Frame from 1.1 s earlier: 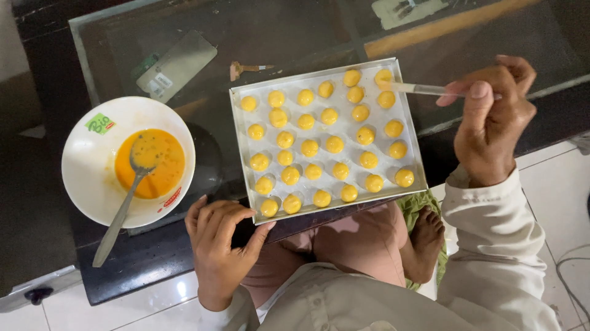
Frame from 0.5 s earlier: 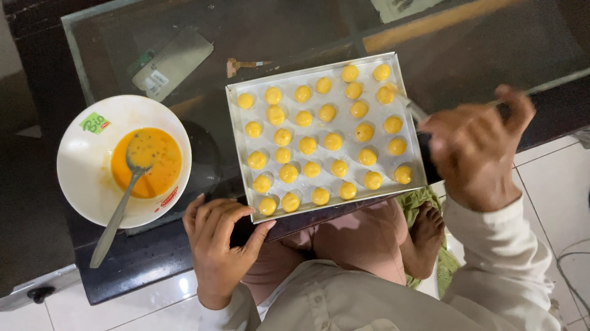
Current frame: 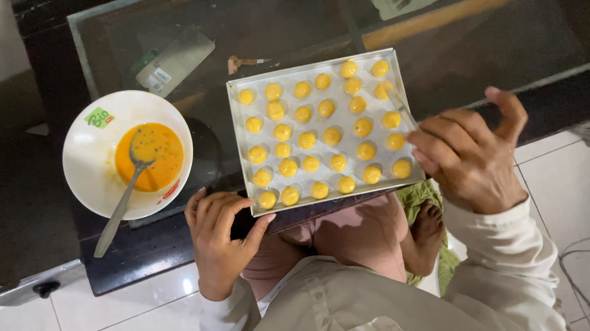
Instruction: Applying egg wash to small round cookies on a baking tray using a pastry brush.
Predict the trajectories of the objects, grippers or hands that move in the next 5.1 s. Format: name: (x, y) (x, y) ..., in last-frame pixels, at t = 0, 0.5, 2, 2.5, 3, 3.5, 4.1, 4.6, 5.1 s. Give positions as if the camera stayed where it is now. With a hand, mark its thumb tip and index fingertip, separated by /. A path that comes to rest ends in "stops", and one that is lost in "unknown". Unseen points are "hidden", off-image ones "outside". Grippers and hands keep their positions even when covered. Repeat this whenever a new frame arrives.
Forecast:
small pastry brush with clear handle: (414, 127) (447, 106) (451, 134) (454, 129) (452, 118) (440, 122) (449, 156) (436, 183) (436, 189)
left hand: (273, 211)/(250, 206) (271, 211)/(250, 206) (271, 211)/(249, 205) (272, 213)/(248, 207) (272, 212)/(248, 206) (273, 213)/(249, 206) (273, 215)/(243, 198) (279, 217)/(245, 189) (276, 213)/(247, 188)
right hand: (414, 146)/(411, 134) (501, 111)/(462, 116) (512, 135)/(486, 139) (523, 130)/(485, 129) (511, 105)/(478, 105) (472, 126)/(445, 126) (481, 162)/(461, 163) (443, 210)/(437, 191) (458, 206)/(442, 195)

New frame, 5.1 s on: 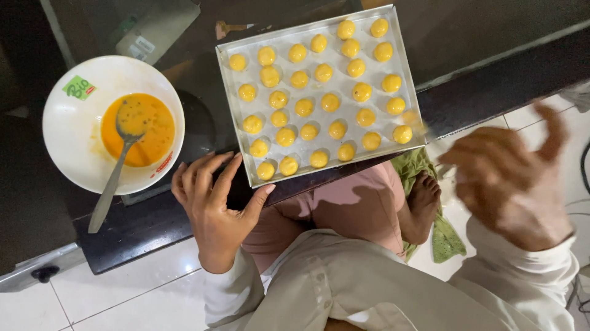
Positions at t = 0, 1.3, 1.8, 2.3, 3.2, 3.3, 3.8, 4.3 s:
small pastry brush with clear handle: (437, 151) (442, 171) (455, 151) (461, 136) (452, 171) (449, 167) (430, 151) (432, 138)
left hand: (274, 183)/(243, 159) (275, 182)/(242, 157) (275, 185)/(241, 157) (276, 185)/(242, 160) (277, 184)/(245, 161) (275, 183)/(246, 163) (272, 183)/(245, 185) (236, 179)/(235, 159)
right hand: (460, 166)/(444, 157) (455, 192)/(445, 182) (521, 149)/(496, 148) (513, 142)/(483, 136) (511, 206)/(475, 186) (489, 185)/(463, 172) (481, 153)/(452, 154) (509, 120)/(465, 130)

